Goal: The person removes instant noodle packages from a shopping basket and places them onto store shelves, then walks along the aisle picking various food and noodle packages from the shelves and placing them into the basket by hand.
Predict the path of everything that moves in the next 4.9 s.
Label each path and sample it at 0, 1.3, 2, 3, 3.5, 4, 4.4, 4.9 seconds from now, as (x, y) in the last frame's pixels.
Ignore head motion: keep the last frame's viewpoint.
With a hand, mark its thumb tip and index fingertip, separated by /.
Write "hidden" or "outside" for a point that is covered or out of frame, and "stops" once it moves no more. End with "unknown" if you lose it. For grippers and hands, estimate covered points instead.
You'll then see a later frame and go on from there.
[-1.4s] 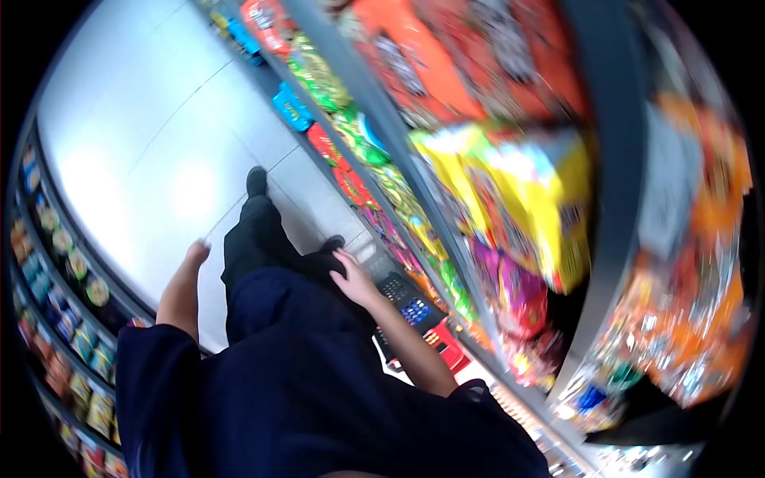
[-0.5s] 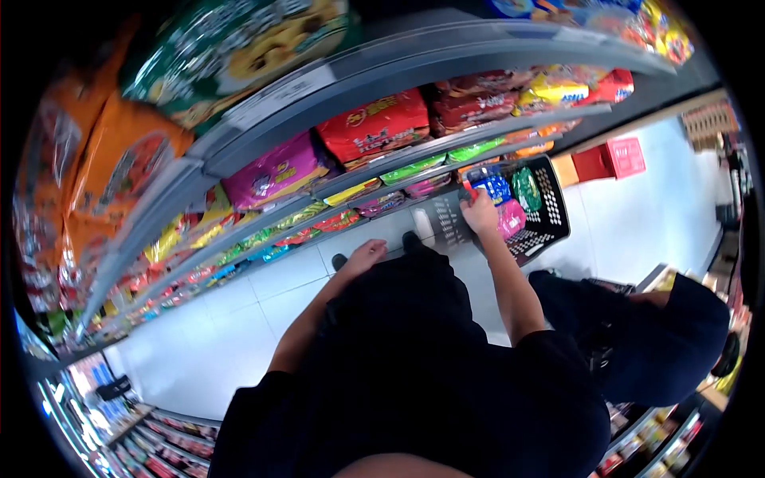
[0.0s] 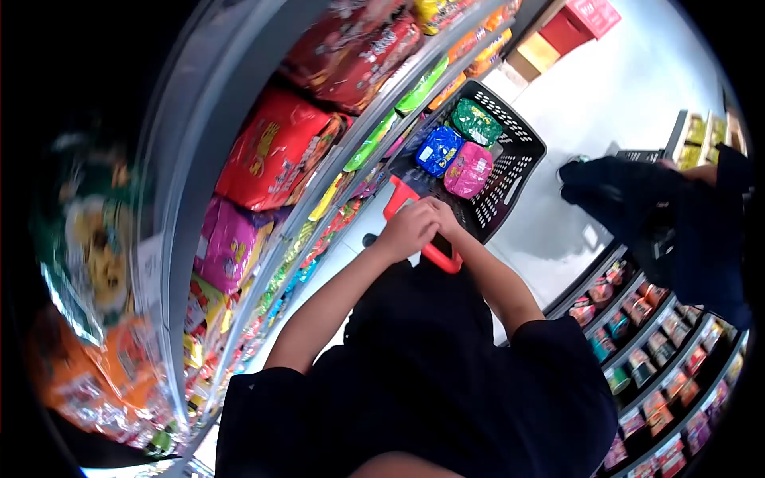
black shopping basket with red handle: (466, 170) (437, 187) (433, 206) (433, 206) (433, 206) (433, 206) (452, 199) (456, 189)
pink noodle multipack: (469, 170) (434, 220) (258, 357) (209, 295) (211, 290) stops
left hand: (435, 226)/(437, 222) (398, 276)/(397, 268) (231, 334)/(243, 309) (212, 312)/(205, 299) (231, 314)/(208, 304) (241, 312)/(219, 306) (372, 274)/(376, 265) (416, 250)/(411, 254)
right hand: (423, 203)/(418, 201) (450, 245)/(448, 244) (252, 390)/(241, 362) (196, 260)/(201, 240) (211, 260)/(207, 231) (339, 238)/(336, 222) (432, 244)/(434, 239) (438, 187)/(441, 193)

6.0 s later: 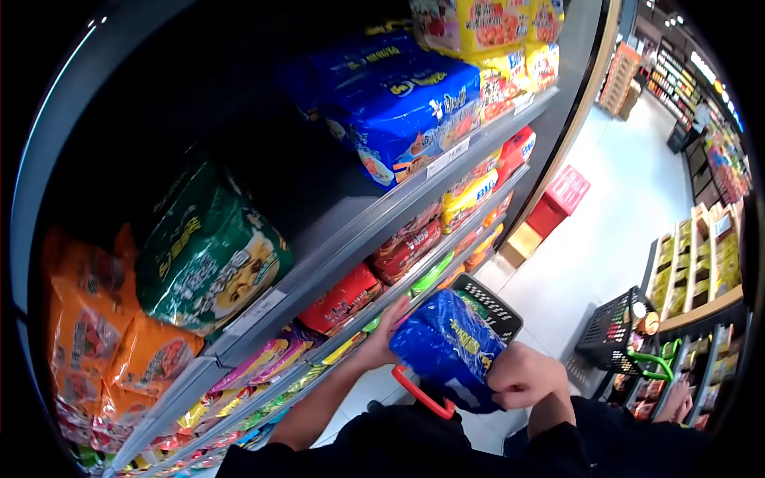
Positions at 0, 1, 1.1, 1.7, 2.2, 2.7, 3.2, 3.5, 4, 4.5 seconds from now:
blue noodle multipack: (452, 349) (425, 37) (428, 33) (409, 33) (371, 68) (428, 38) (447, 25) (468, 32) (119, 197) (119, 197)
left hand: (420, 362)/(406, 296) (392, 113)/(339, 76) (399, 94)/(350, 63) (375, 87)/(326, 65) (273, 75)/(289, 71) (296, 14)/(310, 24) (319, 16)/(301, 20) (334, 18)/(308, 21) (443, 321)/(450, 308) (437, 361)/(433, 361)
right hand: (499, 395)/(518, 384) (491, 60)/(484, 52) (484, 45)/(474, 42) (470, 32)/(462, 31) (442, 156)/(469, 93) (417, 88)/(498, 20) (387, 89)/(409, 29) (412, 108)/(424, 54) (433, 352)/(439, 337) (425, 383)/(425, 371)

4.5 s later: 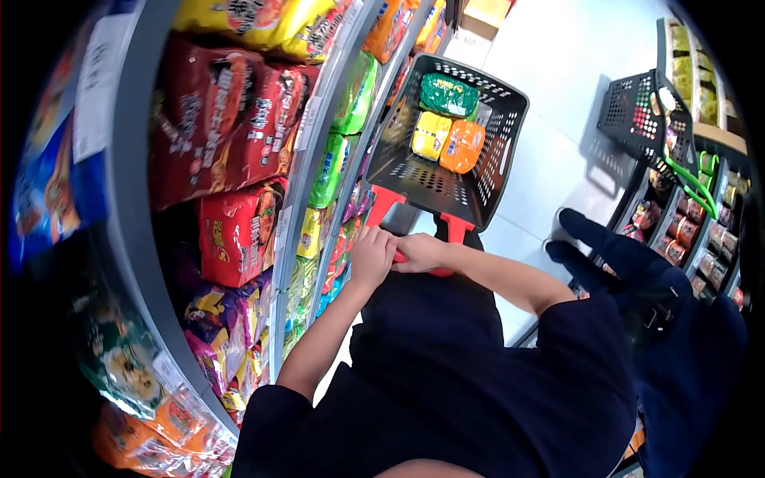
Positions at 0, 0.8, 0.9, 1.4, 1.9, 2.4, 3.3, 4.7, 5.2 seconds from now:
black shopping basket with red handle: (447, 155) (428, 156) (425, 149) (278, 476) stops
dark green noodle multipack: (448, 96) (438, 109) (440, 122) (325, 320) (116, 421) (92, 416) (167, 477) (86, 395) (99, 399)
left hand: (395, 241)/(390, 241) (393, 244)/(394, 241) (393, 244)/(396, 240) (338, 356)/(272, 285) (173, 477)/outside (142, 454)/(133, 466) outside (146, 423)/(139, 449) (263, 392)/(255, 395)
right hand: (394, 271)/(392, 249) (450, 117)/(460, 124) (446, 124)/(454, 127) (395, 267)/(379, 249) unknown

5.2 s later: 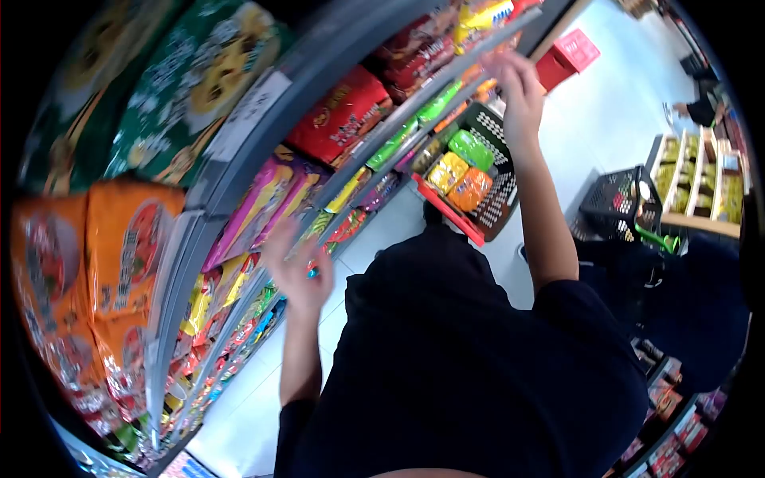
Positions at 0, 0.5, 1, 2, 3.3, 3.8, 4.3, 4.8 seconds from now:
black shopping basket with red handle: (466, 173) (481, 161) (465, 181) (481, 172) stops
yellow noodle multipack: (447, 173) (447, 173) (452, 168) (463, 138) (352, 241) (341, 199) stops
left hand: (315, 247)/(315, 236) (457, 190)/(460, 189) (452, 206)/(444, 212) (440, 198)/(403, 155) (343, 248)/(319, 241) (344, 215)/(323, 210) (332, 212)/(320, 208) (368, 227)/(353, 217)
right hand: (504, 67)/(498, 55) (464, 206)/(464, 206) (446, 179)/(450, 181) (463, 178)/(463, 166) (369, 225)/(385, 214) (365, 168)/(364, 165) (354, 163)/(355, 159) (428, 173)/(422, 164)

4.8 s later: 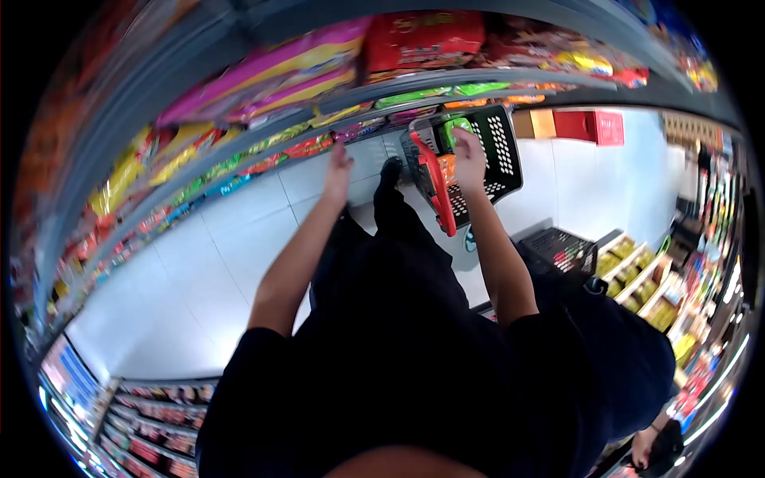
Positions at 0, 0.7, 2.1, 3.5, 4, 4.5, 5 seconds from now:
black shopping basket with red handle: (466, 161) (449, 166) (511, 147) (511, 147) (511, 147) (511, 147) (466, 155)
orange noodle multipack: (447, 168) (451, 170) (542, 162) (546, 89) (543, 83) (539, 76) (539, 76)
left hand: (352, 160)/(340, 141) (455, 165)/(459, 167) (507, 111)/(505, 128) (527, 81)/(531, 85) unknown
right hand: (452, 143)/(451, 132) (434, 181)/(433, 182) (577, 204)/(579, 208) (579, 95)/(578, 90) unknown

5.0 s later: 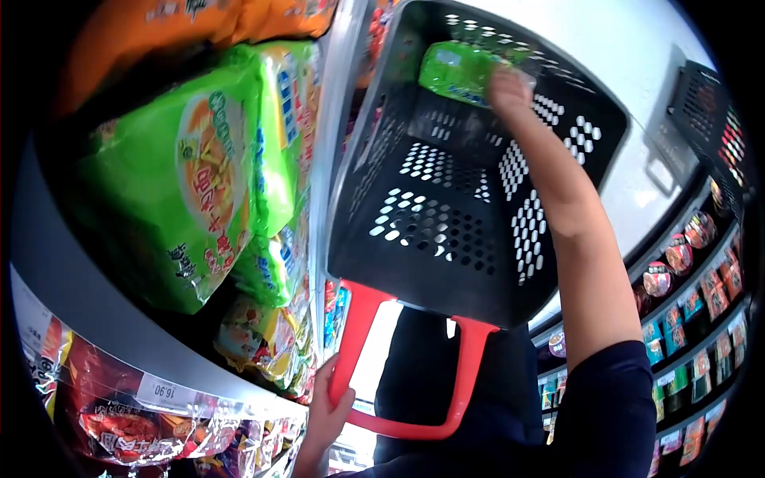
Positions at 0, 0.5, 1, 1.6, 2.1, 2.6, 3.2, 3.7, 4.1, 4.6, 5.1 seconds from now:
black shopping basket with red handle: (460, 197) (443, 220) (409, 317) (409, 317) (409, 317) (409, 317) (409, 317) (421, 329) (429, 354) (411, 356) (371, 363)
light green noodle multipack: (466, 74) (468, 99) (437, 357) (315, 321) (292, 310) (274, 298) (274, 292) (274, 284) stops
left hand: (351, 392)/(338, 361) (349, 382)/(337, 355) (282, 336)/(311, 292) (265, 373)/(276, 345) (273, 356)/(271, 336) (257, 360)/(253, 337) (253, 358)/(249, 332) (357, 373)/(354, 356) (427, 400)/(429, 393) (457, 400)/(461, 394) (427, 409)/(430, 402)
right hand: (497, 81)/(501, 81) (492, 115)/(501, 112) outside/(550, 462) (287, 396)/(290, 347) (227, 339)/(236, 334) (225, 299)/(236, 279) (224, 325)/(225, 286) (406, 436)/(401, 422) (379, 412)/(376, 403) (367, 380)/(369, 373) (376, 381)/(371, 373)

